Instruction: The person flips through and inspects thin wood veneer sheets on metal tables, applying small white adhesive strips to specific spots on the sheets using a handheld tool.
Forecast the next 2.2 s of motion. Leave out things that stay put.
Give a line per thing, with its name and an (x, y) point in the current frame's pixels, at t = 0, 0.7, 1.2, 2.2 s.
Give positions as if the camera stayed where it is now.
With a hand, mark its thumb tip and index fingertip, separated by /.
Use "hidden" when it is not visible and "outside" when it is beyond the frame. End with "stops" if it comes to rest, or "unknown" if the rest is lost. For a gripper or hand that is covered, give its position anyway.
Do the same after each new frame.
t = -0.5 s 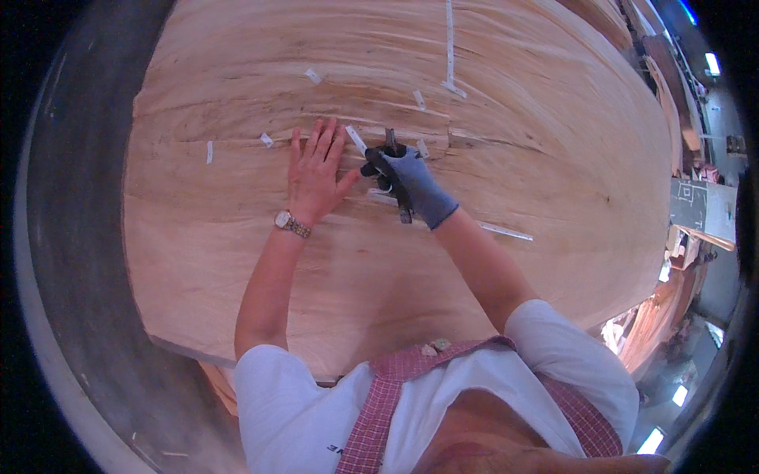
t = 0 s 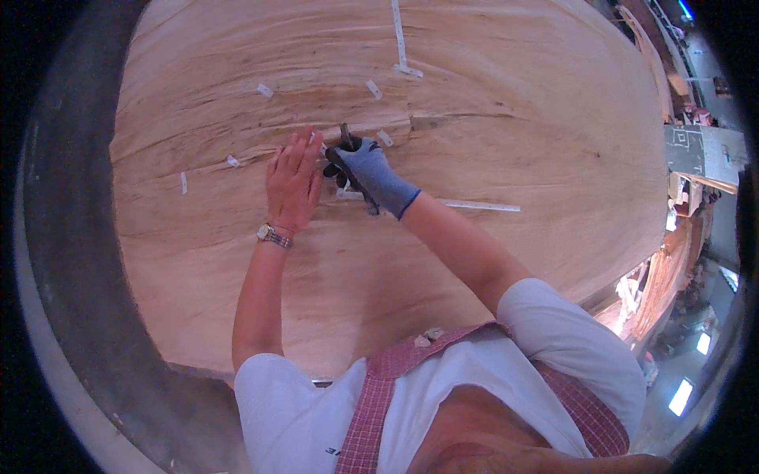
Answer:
dark metal cutting tool: (357, 169) (379, 150) (474, 174) (474, 179)
long white adhesive tape strip: (350, 196) (398, 206) (430, 205) (424, 205)
right hand: (330, 148)/(328, 157) (371, 160)/(377, 153) (459, 142)/(454, 148) (460, 145)/(454, 155)

